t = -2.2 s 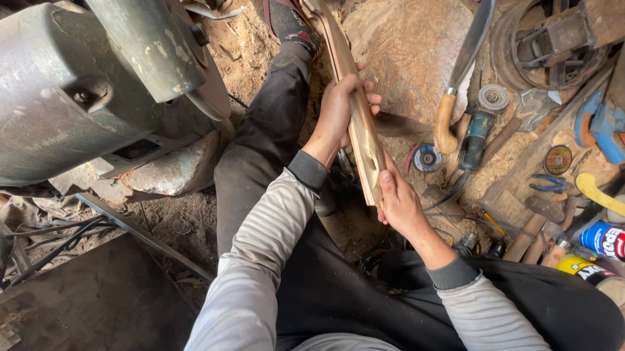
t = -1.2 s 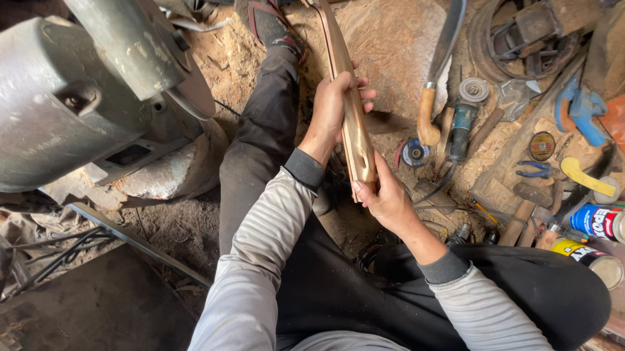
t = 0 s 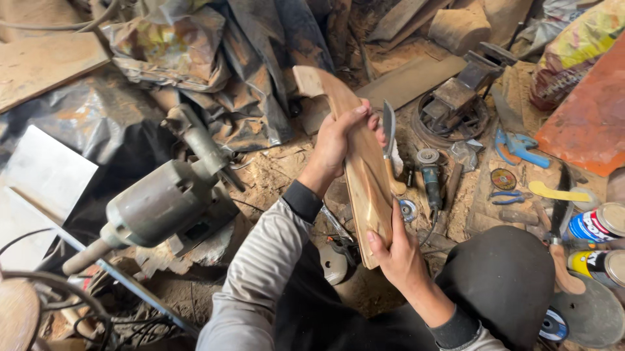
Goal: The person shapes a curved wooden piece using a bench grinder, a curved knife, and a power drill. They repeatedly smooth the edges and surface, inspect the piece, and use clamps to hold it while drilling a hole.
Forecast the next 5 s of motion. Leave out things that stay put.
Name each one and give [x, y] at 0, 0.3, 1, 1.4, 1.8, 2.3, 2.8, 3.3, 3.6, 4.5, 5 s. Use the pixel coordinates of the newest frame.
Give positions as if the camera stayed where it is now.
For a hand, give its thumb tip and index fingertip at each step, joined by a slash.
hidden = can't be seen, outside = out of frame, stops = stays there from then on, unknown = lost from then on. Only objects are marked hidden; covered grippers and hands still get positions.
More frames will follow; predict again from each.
left hand: [363, 106]/[369, 110] [369, 108]/[377, 110] [320, 118]/[348, 112] [325, 124]/[348, 117] [331, 125]/[347, 119] [341, 126]/[351, 119] [340, 126]/[347, 123] [341, 126]/[344, 127] [339, 116]/[345, 124] [311, 119]/[339, 109] [321, 121]/[343, 116]
right hand: [370, 230]/[396, 195] [377, 226]/[409, 194] [362, 226]/[395, 196] [362, 227]/[394, 199] [361, 228]/[393, 199] [362, 228]/[393, 199] [364, 230]/[395, 202] [363, 233]/[393, 210] stops

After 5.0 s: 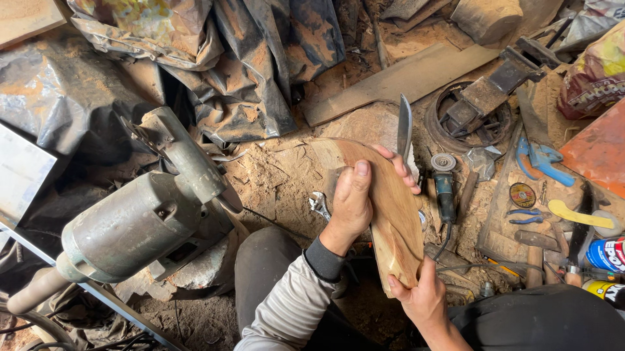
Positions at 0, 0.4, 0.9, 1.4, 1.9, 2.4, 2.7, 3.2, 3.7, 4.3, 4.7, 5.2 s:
curved wooden sheath: [391, 205] [387, 206] [385, 206] [384, 200] [370, 193] [379, 180] [371, 177] [373, 180] [372, 170] [363, 176] [381, 166] [335, 139]
left hand: [362, 162]/[391, 155] [339, 163]/[376, 148] [336, 158]/[378, 149] [380, 160]/[399, 159] [371, 145]/[381, 144] [386, 183]/[395, 169] [380, 185]/[388, 172] [384, 182]/[387, 178] [385, 179]/[389, 172] [371, 172]/[371, 162] [397, 191]/[399, 182] [339, 135]/[352, 132]
right hand: [390, 275]/[419, 253] [390, 274]/[417, 253] [390, 275]/[415, 258] [389, 271]/[410, 255] [388, 255]/[395, 245] [404, 239]/[395, 233] [396, 238]/[393, 229] [399, 233]/[385, 258] [397, 234]/[384, 259] [393, 243]/[376, 267] [404, 218]/[388, 242] [402, 174]/[424, 179]

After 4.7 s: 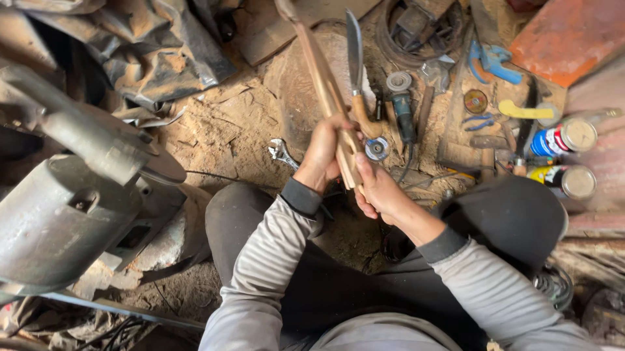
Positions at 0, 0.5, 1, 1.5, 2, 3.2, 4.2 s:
curved wooden sheath: [328, 98] [270, 74] [236, 74] [224, 59] [237, 67] [300, 55] [278, 47]
large knife with curved wooden handle: [356, 83] [356, 75] [359, 70] [426, 157] [414, 210] [344, 125] [324, 126]
left hand: [349, 123]/[352, 112] [273, 68]/[289, 61] [231, 64]/[247, 53] [228, 56]/[239, 39] [237, 63]/[248, 41] [316, 75]/[330, 49] [295, 60]/[306, 44]
right hand: [361, 152]/[350, 179] [355, 103]/[379, 103] [360, 99]/[366, 109] [466, 245]/[478, 227] [475, 278]/[487, 257] [364, 176]/[389, 163] [363, 188]/[380, 185]

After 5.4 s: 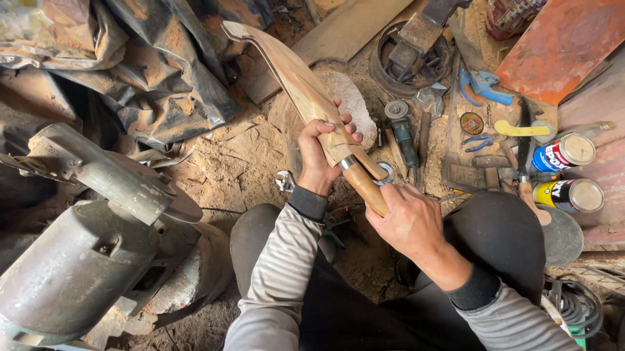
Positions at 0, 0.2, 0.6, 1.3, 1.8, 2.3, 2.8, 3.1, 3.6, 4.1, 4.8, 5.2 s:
curved wooden sheath: [306, 96] [308, 95] [312, 101] [269, 99] [305, 111] [336, 120] [323, 131] [296, 155] [284, 159] [310, 168] [338, 175] [298, 169]
large knife with curved wooden handle: [340, 153] [342, 152] [348, 154] [346, 189] [344, 177] [378, 194] [379, 196] [310, 191] [287, 244] [294, 264] [304, 264] [299, 239]
black spring clamp with orange tips: hidden hidden hidden hidden hidden hidden hidden hidden [341, 217] [358, 144] [363, 137] [320, 133]
left hand: [328, 126]/[340, 100] [325, 118]/[332, 99] [339, 132]/[345, 114] [297, 118]/[305, 104] [331, 146]/[342, 123] [372, 165]/[378, 138] [346, 142]/[357, 127] [289, 136]/[308, 129] [280, 179]/[310, 170] [302, 197]/[334, 193] [324, 204]/[357, 208] [294, 177]/[323, 170]
right hand: [369, 207]/[386, 200] [373, 209]/[391, 205] [373, 203]/[393, 199] [383, 243]/[403, 239] [366, 236]/[386, 221] [370, 213]/[390, 167] [371, 212]/[394, 164] [382, 175]/[392, 180] [339, 230]/[338, 218] [349, 165]/[357, 158] [369, 163]/[371, 159] [373, 161]/[379, 160]

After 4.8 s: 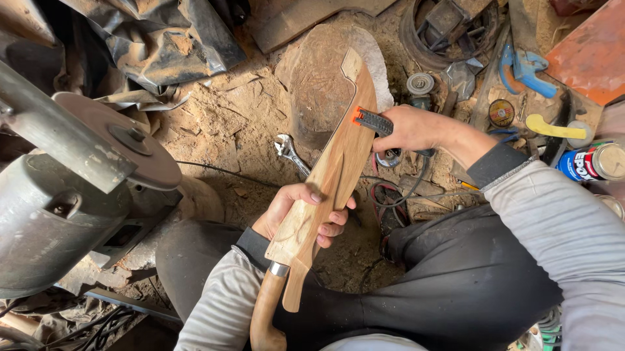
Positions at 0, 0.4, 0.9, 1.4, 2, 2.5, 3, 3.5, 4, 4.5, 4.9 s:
curved wooden sheath: [337, 166] [292, 150] [267, 132] [258, 132] [268, 134] [275, 137] [284, 140] [293, 133] [304, 102] [320, 106] [295, 98]
large knife with curved wooden handle: [281, 263] [281, 231] [279, 211] [271, 212] [277, 220] [280, 221] [292, 223] [303, 220] [342, 179] [360, 190] [342, 195]
black spring clamp with orange tips: [376, 123] [332, 107] [281, 87] [264, 70] [280, 70] [289, 77] [295, 80] [304, 75] [297, 41] [318, 55] [288, 50]
black spring clamp with orange tips: [338, 207] [338, 207] [331, 198] [301, 202] [311, 210] [315, 211] [306, 198] [302, 195] [358, 144] [389, 157] [352, 136]
left hand: [315, 198]/[353, 207] [285, 158]/[321, 154] [260, 140]/[299, 128] [253, 139]/[292, 127] [264, 144]/[306, 134] [271, 146]/[311, 139] [286, 151]/[318, 143] [295, 150]/[325, 142] [316, 116]/[338, 102] [328, 116]/[349, 104] [299, 106]/[314, 93]
right hand: [378, 150]/[381, 145] [383, 146]/[390, 144] [322, 204]/[329, 212] [328, 211]/[327, 195] [334, 230]/[323, 223] [330, 229]/[323, 227] [326, 209]/[332, 194] [332, 212]/[334, 179] [367, 229]/[385, 223] [382, 251]/[403, 250] [373, 256]/[392, 254]

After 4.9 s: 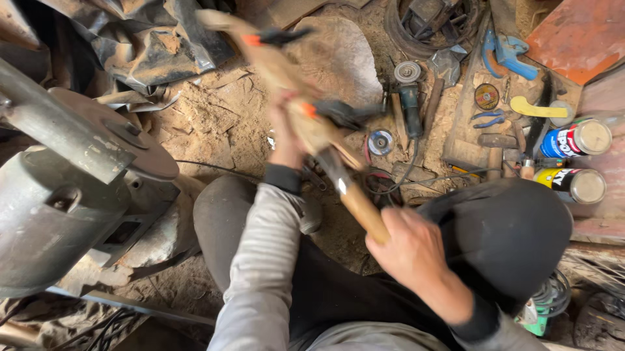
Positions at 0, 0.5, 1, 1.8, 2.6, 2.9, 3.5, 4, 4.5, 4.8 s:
curved wooden sheath: [285, 86] [297, 90] [304, 94] [298, 91] [270, 96] [303, 109] [312, 110] [302, 109] [295, 108] [314, 113]
large knife with curved wooden handle: [336, 175] [339, 165] [342, 167] [338, 173] [346, 203] [349, 185] [350, 186] [342, 186] [377, 217] [369, 207]
black spring clamp with orange tips: [276, 38] [297, 46] [305, 55] [303, 50] [267, 59] [311, 70] [317, 74] [306, 74] [292, 72] [320, 79]
black spring clamp with orange tips: [342, 114] [360, 130] [363, 134] [360, 138] [332, 129] [370, 155] [374, 159] [364, 159] [362, 147] [376, 160]
left hand: [290, 92]/[304, 80] [311, 107]/[331, 95] [317, 114]/[335, 102] [302, 103]/[323, 92] [282, 95]/[296, 79] [315, 119]/[330, 102] [319, 123]/[333, 107] [309, 121]/[322, 106] [307, 116]/[318, 102] [319, 119]/[330, 110]
right hand: [369, 232]/[386, 228] [364, 213]/[384, 212] [366, 212]/[385, 210] [361, 221]/[380, 219] [382, 261]/[404, 262] [372, 235]/[393, 234] [372, 233]/[394, 234] [367, 236]/[384, 230] [417, 280]/[437, 276] [400, 265]/[421, 263]

